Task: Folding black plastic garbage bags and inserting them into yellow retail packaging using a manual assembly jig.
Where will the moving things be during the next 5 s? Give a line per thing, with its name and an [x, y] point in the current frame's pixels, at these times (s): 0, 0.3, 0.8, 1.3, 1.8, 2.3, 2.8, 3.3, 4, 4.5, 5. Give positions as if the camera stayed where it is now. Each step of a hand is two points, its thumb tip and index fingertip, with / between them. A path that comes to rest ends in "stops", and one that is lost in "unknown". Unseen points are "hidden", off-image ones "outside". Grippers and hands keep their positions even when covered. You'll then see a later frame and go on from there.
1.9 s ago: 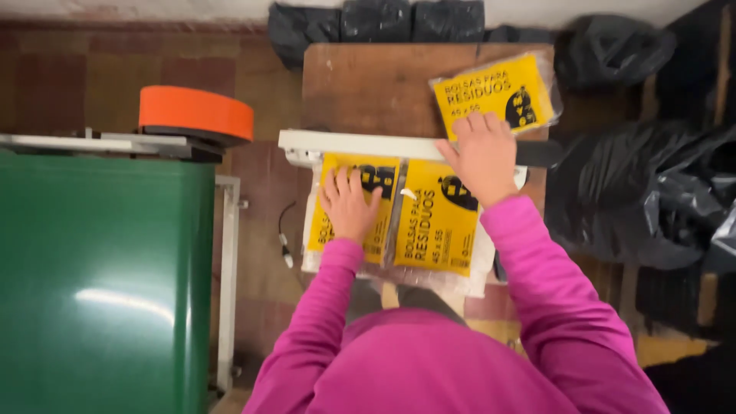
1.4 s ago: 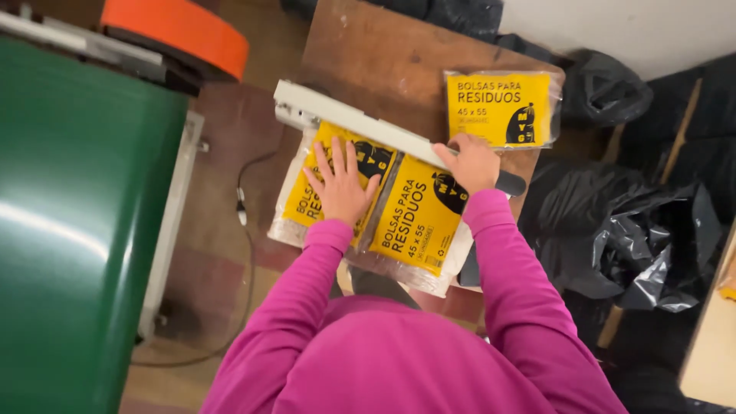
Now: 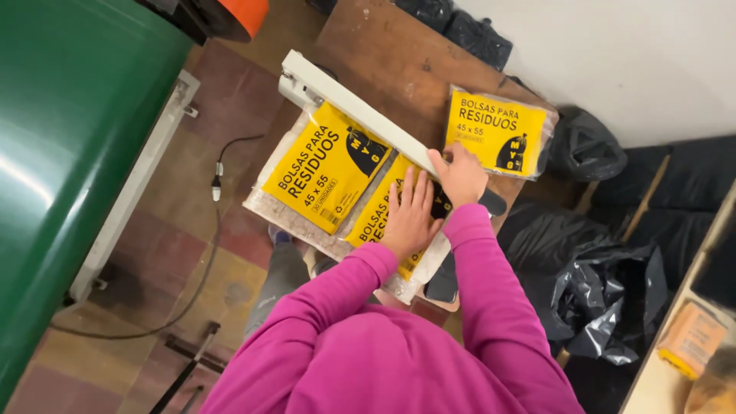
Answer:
filled yellow garbage bag pack: [327, 168] [327, 168] [327, 168] [327, 168] [327, 168] [346, 162] [348, 168] [277, 191] outside outside hidden
filled yellow garbage bag pack: [397, 216] [405, 214] [411, 209] [415, 208] [423, 205] [417, 205] [410, 210] [437, 222] outside outside hidden
white heat sealer arm with black handle: [391, 132] [398, 131] [405, 128] [411, 125] [420, 121] [416, 129] [426, 136] [426, 136] hidden hidden hidden
left hand: [442, 222]/[428, 179] [440, 230]/[426, 182] [438, 234]/[423, 181] [439, 236]/[421, 183] [414, 245]/[415, 203] [346, 170]/[314, 123] [345, 162]/[306, 137] [263, 204]/[246, 197] outside outside outside
right hand: [433, 152]/[449, 153] [436, 148]/[453, 149] [440, 147]/[456, 151] [444, 146]/[461, 148] [451, 137]/[468, 141] [475, 134]/[476, 140] [442, 203]/[456, 205] [454, 217]/[457, 205] outside outside outside

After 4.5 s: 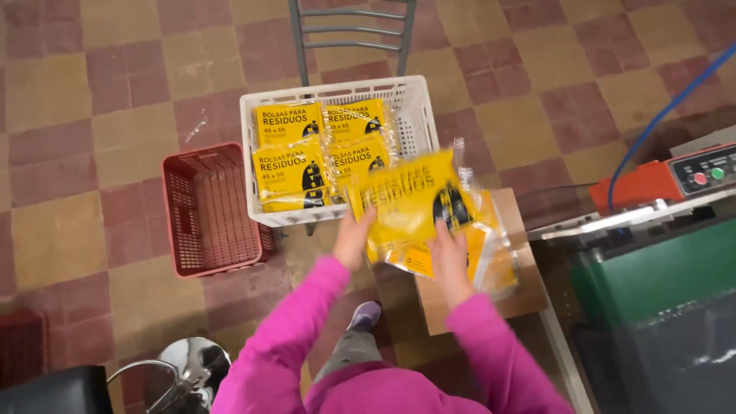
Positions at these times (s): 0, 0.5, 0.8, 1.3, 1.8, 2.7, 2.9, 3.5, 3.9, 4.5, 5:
black plastic garbage bags: [679, 362] [679, 362] [679, 362] [731, 352] [728, 301] outside outside [706, 314] [698, 290] [667, 354] outside
left hand: [373, 209]/[370, 196] [414, 161]/[408, 160] [537, 273]/[535, 268] [610, 305]/[600, 301] [663, 251]/[658, 255] [691, 247]/[686, 242] [681, 245]/[682, 241] [657, 292]/[691, 274] [573, 248]/[575, 242] [623, 292]/[610, 279] outside
right hand: [440, 223]/[440, 213] [492, 329]/[486, 326] outside outside outside outside outside [690, 274]/[720, 267] [633, 290]/[672, 280] [616, 373]/[610, 356] outside

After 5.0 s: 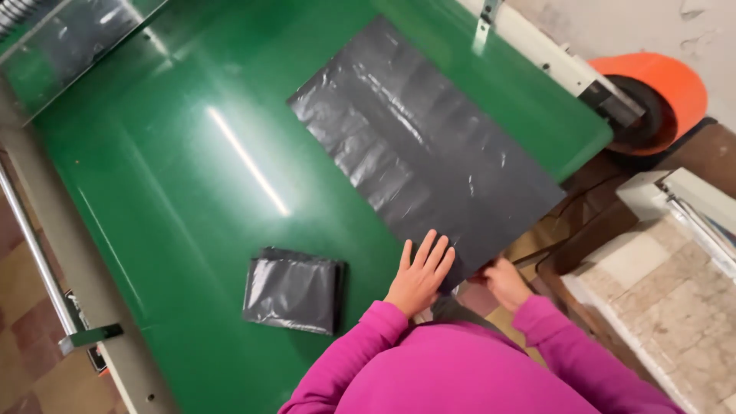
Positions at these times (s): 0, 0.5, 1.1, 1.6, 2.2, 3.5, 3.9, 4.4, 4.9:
black plastic garbage bags: [423, 155] [458, 131] [409, 128] [415, 123] [448, 146] [507, 155] [476, 149] hidden hidden
yellow printed packaging sleeve: hidden hidden hidden hidden hidden hidden hidden [249, 394] [232, 396]
left hand: [436, 288]/[451, 249] [405, 184]/[401, 192] [357, 176]/[353, 185] [355, 149]/[350, 159] [449, 158]/[438, 123] [492, 125]/[478, 119] [376, 263]/[366, 256] [273, 384]/[268, 398] [241, 377]/[245, 375]
right hand: [480, 268]/[470, 255] [551, 169]/[557, 148] [394, 64]/[385, 36] [468, 90]/[457, 77] [411, 143]/[414, 115] [549, 135]/[580, 103] [488, 136]/[498, 129] unknown

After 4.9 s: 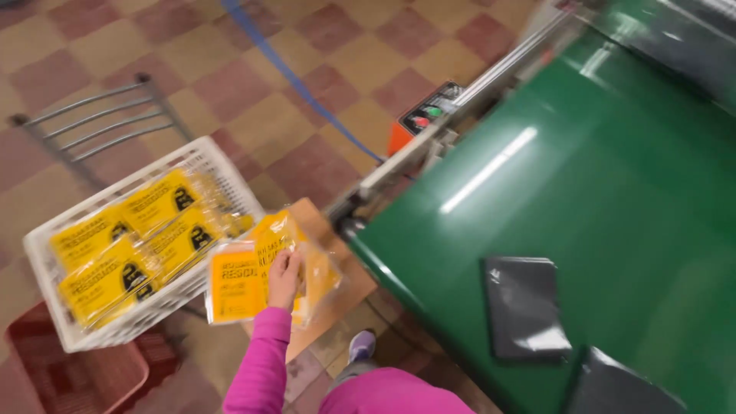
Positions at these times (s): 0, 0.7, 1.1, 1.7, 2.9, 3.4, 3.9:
black plastic garbage bags: [526, 308] [526, 308] [526, 308] [526, 308] [526, 308] [458, 242] [491, 258]
black plastic garbage bags: hidden outside [581, 381] [545, 349] [586, 351] hidden hidden
yellow printed packaging sleeve: [279, 251] [622, 278] [611, 273] [616, 259] [620, 305] [594, 328] [594, 328]
left hand: [304, 252]/[306, 255] [567, 322]/[571, 307] [570, 303]/[566, 298] [595, 317]/[595, 311] [538, 324]/[533, 319] [468, 205]/[464, 191] [455, 227]/[449, 222]

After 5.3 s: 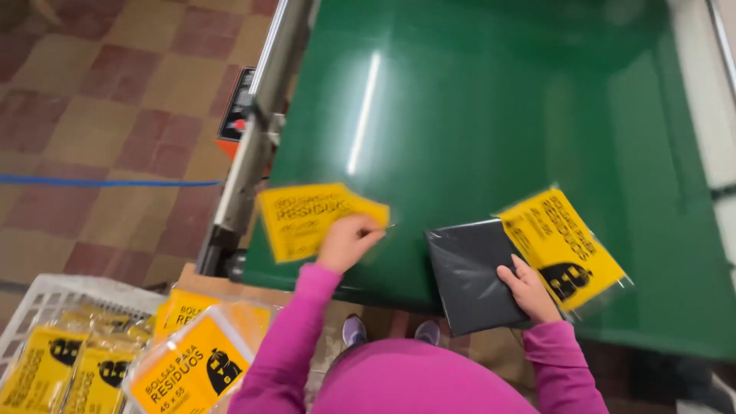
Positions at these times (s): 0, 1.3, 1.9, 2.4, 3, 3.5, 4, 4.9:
black plastic garbage bags: [477, 276] [415, 274] [423, 271] hidden hidden hidden hidden hidden
yellow printed packaging sleeve: [561, 251] [561, 251] [561, 251] [561, 251] [520, 230] [574, 243] outside outside
yellow printed packaging sleeve: [320, 219] [388, 193] [414, 227] [491, 227] [481, 229] [525, 233] [711, 408] outside
left hand: [376, 237]/[370, 232] [365, 248]/[356, 248] [369, 276]/[366, 274] [482, 260]/[481, 254] [522, 250]/[506, 205] [530, 254]/[522, 210] [672, 379]/[714, 333] outside
right hand: [500, 269]/[493, 256] [436, 222]/[436, 231] [461, 246]/[464, 258] [536, 222]/[536, 224] [536, 245]/[540, 243] [578, 229]/[577, 233] outside outside

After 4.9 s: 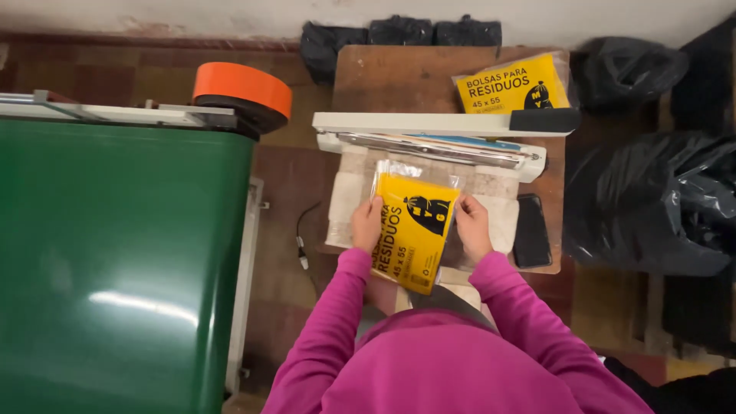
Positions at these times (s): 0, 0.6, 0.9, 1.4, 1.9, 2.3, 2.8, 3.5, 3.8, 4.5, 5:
white heat sealer arm with black handle: [444, 122] [444, 122] [444, 122] [444, 122] [444, 122] [444, 122] [433, 131] [416, 132] [414, 136] [413, 132] [414, 129]
yellow printed packaging sleeve: [408, 228] [402, 176] [397, 180] [393, 175] [393, 176] [386, 180] [382, 181] [377, 178] stops
yellow printed packaging sleeve: [414, 230] [465, 201] [469, 195] [471, 188] [473, 189] [466, 179] [465, 188] [450, 192] stops
left hand: [378, 198]/[382, 202] [368, 149]/[361, 156] [368, 153]/[358, 157] [421, 163]/[394, 135] [433, 172]/[418, 143] [433, 172]/[428, 145] [462, 186]/[461, 159] [413, 175]/[378, 152] [408, 185]/[367, 165] [399, 193]/[356, 175] [396, 195]/[354, 178]
right hand: [454, 201]/[448, 200] [504, 167]/[506, 163] [499, 164]/[513, 148] [435, 177]/[443, 145] [436, 181]/[446, 146] [461, 154]/[459, 137] [482, 127]/[495, 126] [472, 134]/[486, 126] stops

